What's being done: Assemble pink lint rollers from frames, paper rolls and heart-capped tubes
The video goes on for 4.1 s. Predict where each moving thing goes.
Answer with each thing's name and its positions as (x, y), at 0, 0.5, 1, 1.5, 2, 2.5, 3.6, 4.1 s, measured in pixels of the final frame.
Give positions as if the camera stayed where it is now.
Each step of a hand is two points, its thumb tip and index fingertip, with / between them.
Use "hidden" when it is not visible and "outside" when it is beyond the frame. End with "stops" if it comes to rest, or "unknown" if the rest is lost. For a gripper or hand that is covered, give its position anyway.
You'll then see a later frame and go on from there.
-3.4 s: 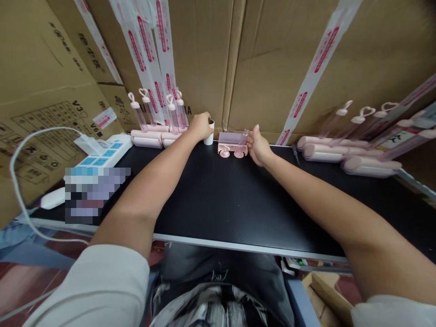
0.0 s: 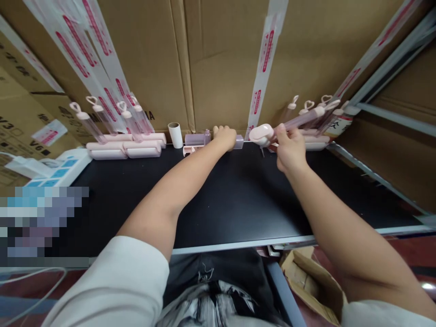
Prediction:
pink roller frame: (262, 132) (215, 145) (195, 164) (190, 166) (198, 179) (200, 180) (200, 179) (202, 188)
translucent purple cover: (235, 143) (230, 141) (230, 141) (230, 141) (230, 141) (230, 141) (225, 142) (227, 141)
white paper roll: (260, 140) (204, 156) (184, 170) (179, 168) (188, 179) (190, 183) (190, 181) (196, 182)
translucent purple handle tube: (297, 122) (239, 152) (218, 166) (213, 164) (218, 183) (222, 190) (223, 188) (221, 206)
pink heart cap: (326, 108) (287, 133) (237, 164) (250, 149) (249, 148) (243, 147) stops
left hand: (229, 146)/(232, 137) (226, 159)/(217, 149) (205, 168)/(200, 158) (196, 164)/(192, 160) (205, 180)/(199, 175) (207, 185)/(201, 179) (207, 184)/(201, 178) (210, 194)/(206, 180)
right hand: (280, 120)/(278, 130) (258, 136)/(241, 155) (241, 156)/(234, 159) (251, 147)/(253, 147) (248, 148)/(253, 146) (209, 157)/(214, 155) (231, 143)/(232, 138) (199, 190)/(202, 174)

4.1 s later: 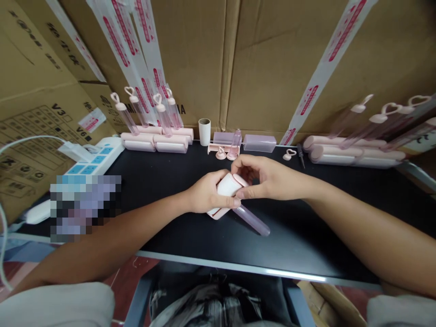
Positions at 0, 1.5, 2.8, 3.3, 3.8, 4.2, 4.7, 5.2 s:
pink roller frame: (232, 195) (236, 204) stops
white paper roll: (227, 189) (218, 160) (219, 160) (284, 146) (312, 142) (318, 139) (302, 136) (290, 134)
translucent purple handle tube: (253, 221) (260, 212) stops
pink round end disc: hidden hidden (251, 175) (249, 175) (249, 175) (255, 176) (261, 177) (265, 177)
pink round end disc: hidden hidden hidden (250, 152) (260, 174) stops
left hand: (243, 207)/(236, 187) (216, 153)/(202, 149) (219, 154)/(200, 151) (252, 135)/(235, 150) (265, 163)/(270, 165) (296, 202)/(298, 201) (272, 171)/(271, 176) (259, 173)/(265, 176)
right hand: (233, 201)/(236, 182) (233, 174)/(221, 160) (249, 180)/(248, 178) (289, 143)/(302, 129) (317, 135)/(328, 126) (323, 129)/(335, 122) (295, 132)/(306, 121) (285, 127)/(288, 120)

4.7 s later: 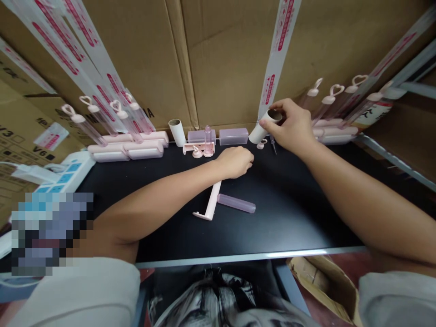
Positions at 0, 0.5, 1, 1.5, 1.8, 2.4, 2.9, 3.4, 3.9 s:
pink roller frame: (211, 202) (211, 202) (211, 202) (226, 166) (230, 177) (246, 149) (239, 149) (234, 145) (234, 145)
white paper roll: (264, 127) (258, 125) stops
translucent purple handle tube: (237, 203) (237, 203) (237, 203) (238, 176) (243, 183) (276, 145) (246, 154) (245, 141) (243, 142)
pink round end disc: (234, 171) (240, 170) (239, 170) (239, 170) (239, 170) (239, 170) (240, 168) (242, 155) (241, 155)
pink round end disc: (226, 168) (226, 168) (226, 168) (226, 168) (226, 168) (226, 168) (226, 168) (229, 160) (229, 155)
left hand: (247, 163)/(247, 168) (235, 167)/(242, 169) (223, 169)/(209, 178) (231, 176)/(222, 174) (243, 181)/(238, 189) (236, 149)/(237, 149) (234, 151)/(234, 151) (231, 158)/(228, 163) (230, 155)/(227, 160)
right hand: (260, 124)/(268, 112) (254, 119)/(256, 112) (257, 130)/(258, 128) (230, 185)/(232, 180) (236, 192)/(237, 186) (262, 145)/(260, 144) (241, 160)/(248, 161) (238, 146)/(249, 148) (261, 144)/(261, 143)

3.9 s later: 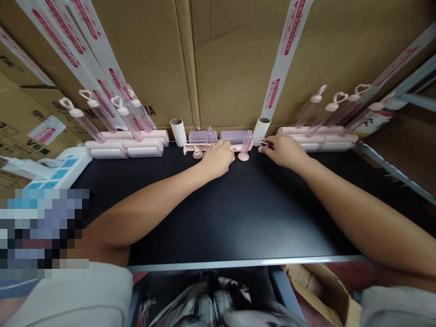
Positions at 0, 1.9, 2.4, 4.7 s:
pink heart cap: (262, 147) (229, 155) stops
pink roller frame: (307, 139) hidden (260, 142) (206, 206)
translucent purple cover: (307, 146) hidden (202, 167) (190, 166)
white paper roll: hidden hidden (255, 159) (204, 196)
translucent purple handle tube: (319, 123) hidden (300, 140) (214, 235)
pink heart cap: (337, 102) hidden (352, 119) (222, 187)
left hand: (231, 157)/(228, 161) (239, 189)/(237, 175) (206, 182)/(203, 159) (217, 220)/(215, 193)

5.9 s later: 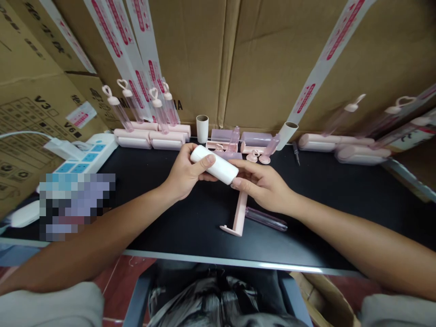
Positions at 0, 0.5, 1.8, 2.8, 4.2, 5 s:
pink roller frame: (238, 214) (238, 214) (238, 214) (238, 214) (234, 248) (232, 170)
white paper roll: (215, 165) (217, 166) (246, 152) (234, 160) (197, 147) (197, 147)
translucent purple handle tube: (266, 219) (266, 219) (266, 219) (266, 219) hidden (236, 217)
pink round end disc: hidden hidden (212, 161) hidden (218, 185) (218, 185)
left hand: (218, 154)/(200, 152) (222, 161)/(195, 155) (221, 155)/(207, 168) (236, 176)/(235, 148) (236, 240)/(251, 251) (220, 170)/(220, 171)
right hand: (234, 183)/(224, 163) (236, 176)/(228, 161) (254, 157)/(265, 143) (233, 171)/(232, 143) (251, 265)/(250, 242) (231, 225)/(238, 214)

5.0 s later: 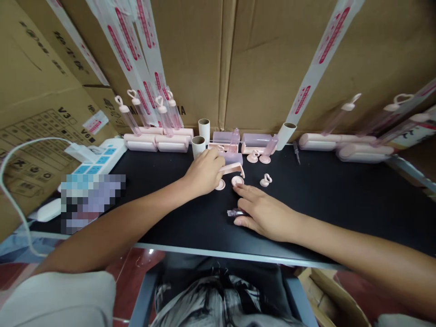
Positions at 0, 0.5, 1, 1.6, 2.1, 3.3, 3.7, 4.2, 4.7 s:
translucent purple handle tube: (236, 213) (231, 208) (239, 163) (219, 167) stops
pink heart cap: (266, 181) (266, 181) (265, 180) (264, 180) (232, 177) stops
pink lint roller with heart cap: (364, 153) (364, 153) (364, 153) (364, 153) (364, 153) (366, 157) (318, 184) (346, 176) (348, 191)
translucent purple cover: (362, 157) (362, 157) (362, 157) (362, 157) (362, 157) (363, 162) (292, 189) (288, 194) (300, 192)
left hand: (220, 169)/(221, 170) (222, 175)/(224, 170) (224, 181)/(222, 170) (222, 176)/(216, 168) (222, 177)/(217, 167) (247, 218)/(252, 212) (294, 205)/(287, 173) (282, 211)/(274, 183) (292, 202)/(287, 175)
right hand: (232, 221)/(239, 211) (229, 216)/(235, 210) (231, 169)/(236, 170) (265, 180)/(268, 182) (230, 177)/(230, 176) (383, 146)/(388, 148) (307, 169)/(301, 174) (369, 153)/(355, 163) (325, 167)/(313, 174)

